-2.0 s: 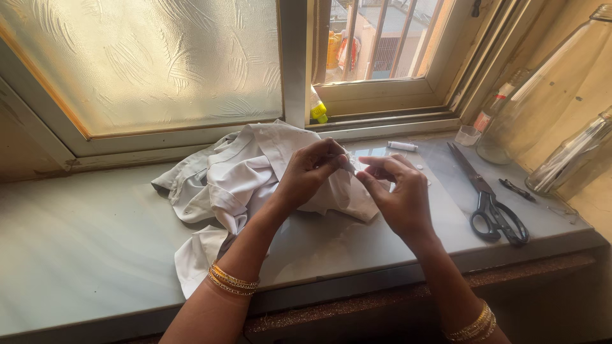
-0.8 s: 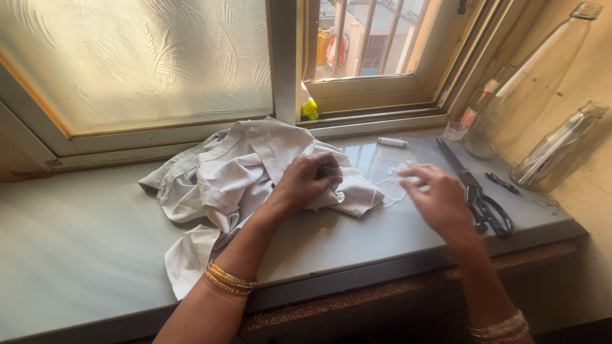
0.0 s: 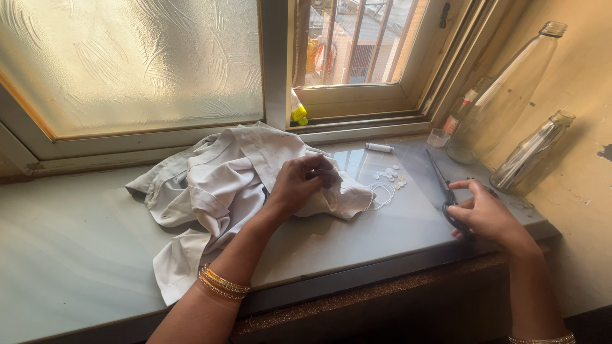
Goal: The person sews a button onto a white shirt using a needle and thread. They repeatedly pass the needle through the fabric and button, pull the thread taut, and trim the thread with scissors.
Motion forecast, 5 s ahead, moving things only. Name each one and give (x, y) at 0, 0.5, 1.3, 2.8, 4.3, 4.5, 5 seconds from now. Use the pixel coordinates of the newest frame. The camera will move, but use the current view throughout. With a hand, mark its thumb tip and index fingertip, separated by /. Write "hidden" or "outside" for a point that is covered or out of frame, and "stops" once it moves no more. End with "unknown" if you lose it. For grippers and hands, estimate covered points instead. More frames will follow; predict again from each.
large black-handled scissors: (449, 196) (404, 246) (370, 240) (375, 216) (449, 191) stops
needle with white thread: (382, 194) (386, 190) (381, 195) (383, 194) hidden hidden (365, 212)
left hand: (330, 179)/(333, 174) (316, 168)/(320, 160) (324, 164)/(325, 160) (336, 172)/(338, 167) (322, 185)/(322, 164) (324, 183)/(329, 165) (330, 180)/(334, 162)
right hand: (447, 209)/(451, 188) (415, 276)/(403, 237) (376, 276)/(374, 234) (382, 250)/(378, 216) (341, 188)/(343, 183) (333, 188)/(337, 184) (346, 171)/(348, 170)

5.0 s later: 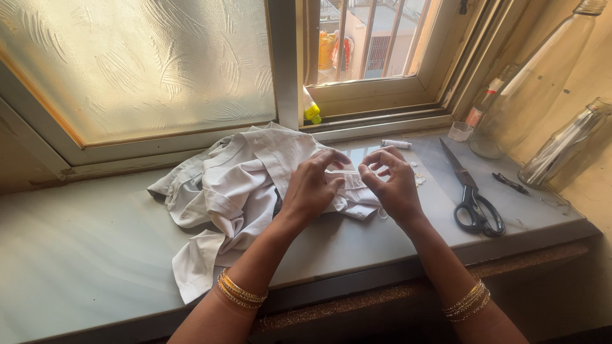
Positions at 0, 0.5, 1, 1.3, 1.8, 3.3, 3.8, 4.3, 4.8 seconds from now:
needle with white thread: (381, 212) (365, 177) (351, 169) (355, 169) (358, 169) hidden (372, 196) (396, 203) (403, 207)
left hand: (344, 179)/(347, 160) (362, 174)/(362, 177) (347, 169)/(344, 166) (353, 173)/(349, 168) (359, 181)/(358, 181) (319, 202)/(317, 207) (365, 194)/(363, 190) (368, 195)/(367, 195) (371, 196)/(370, 197)
right hand: (361, 169)/(363, 167) (368, 167)/(370, 168) (360, 171)/(357, 154) (360, 171)/(360, 168) (364, 167)/(359, 159) (319, 212)/(327, 204) (372, 206)/(386, 205) (407, 187)/(407, 180) (379, 191)/(384, 180)

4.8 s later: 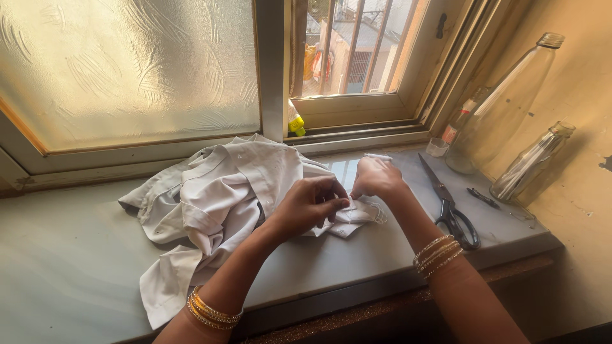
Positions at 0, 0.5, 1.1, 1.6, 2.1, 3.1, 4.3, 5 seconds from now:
needle with white thread: (377, 214) (346, 166) (368, 141) (384, 131) (440, 181) (350, 226) (384, 189) (411, 176)
left hand: (347, 204)/(346, 204) (313, 160)/(316, 165) (235, 130)/(236, 133) (200, 122)/(207, 129) (309, 177)/(305, 176) (310, 161)/(300, 131) (315, 168)/(310, 163) (325, 178)/(316, 167)
right hand: (355, 198)/(359, 188) (381, 155)/(382, 151) (507, 114)/(511, 116) (547, 115)/(547, 117) (578, 107)/(583, 107) (364, 159)/(363, 156) (395, 168)/(398, 161) (360, 187)/(358, 172)

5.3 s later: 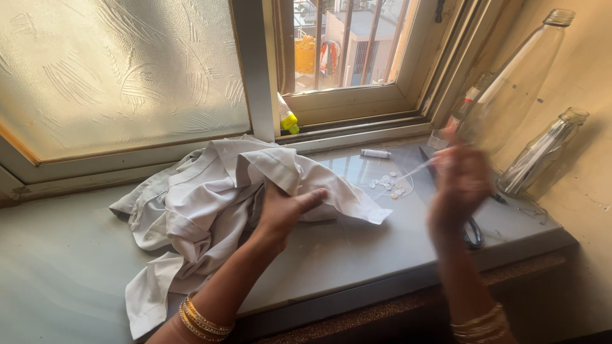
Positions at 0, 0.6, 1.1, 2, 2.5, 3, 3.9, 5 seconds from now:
needle with white thread: (413, 172) (418, 194) (443, 192) (399, 186) (395, 187) (394, 185) (385, 194) (390, 189)
small white button: hidden hidden hidden (343, 190) (333, 198) (339, 199) (332, 187) (334, 191)
left hand: (324, 190)/(299, 161) (324, 189)/(314, 176) (317, 200)/(315, 189) (324, 187)/(319, 181) (329, 189)/(317, 175) (333, 197)/(319, 177) (327, 187)/(314, 168) (329, 189)/(309, 168)
right hand: (445, 153)/(447, 143) (450, 146)/(442, 141) (370, 185)/(371, 183) (344, 191)/(342, 188) (337, 201)/(339, 195) (350, 194)/(345, 188) (332, 217)/(325, 206) (343, 204)/(339, 199)

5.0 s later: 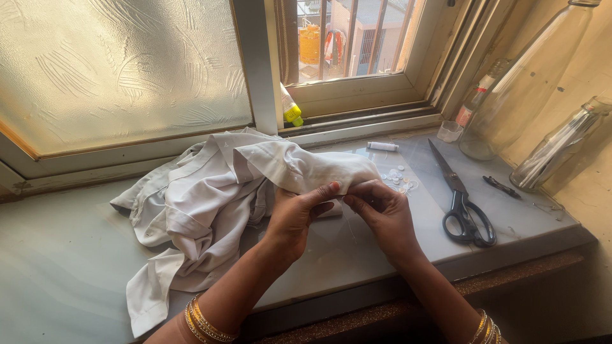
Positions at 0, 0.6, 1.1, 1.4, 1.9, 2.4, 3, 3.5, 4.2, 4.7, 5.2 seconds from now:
needle with white thread: (400, 185) (353, 226) (353, 227) (353, 227) (352, 227) (353, 227) (353, 228) (338, 197) (436, 162) (437, 176) (438, 191)
small white button: (339, 188) (342, 190) (343, 188) (342, 188) (342, 189) (345, 193) (343, 191) (339, 189) (334, 186) (322, 179) (334, 187)
left hand: (335, 186)/(314, 164) (339, 187)/(327, 169) (338, 187)/(330, 169) (337, 187)/(329, 169) (337, 186)/(330, 171) (337, 190)/(341, 185) (335, 188)/(340, 182) (337, 192)/(327, 169) (330, 186)/(315, 163) (318, 178)/(309, 159) (332, 182)/(316, 163)
right hand: (349, 201)/(346, 196) (354, 197)/(353, 193) (357, 194)/(356, 187) (355, 195)/(354, 187) (355, 195)/(353, 189) (357, 196)/(356, 190) (356, 196)/(358, 189) (342, 199)/(346, 193) (610, 140)/(597, 143) unknown

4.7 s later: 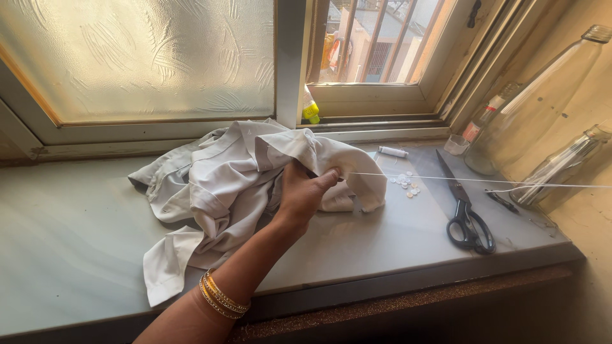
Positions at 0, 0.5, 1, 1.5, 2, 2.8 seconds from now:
needle with white thread: (454, 180) (455, 194) (365, 183) (364, 181) (364, 182) (394, 180)
small white button: (341, 174) (354, 182) (357, 182) (357, 181) stops
left hand: (338, 173)/(330, 154) (353, 177)/(338, 158) (356, 178)/(350, 165) (354, 180)/(345, 163) (359, 184)/(350, 178) (356, 182)/(347, 169)

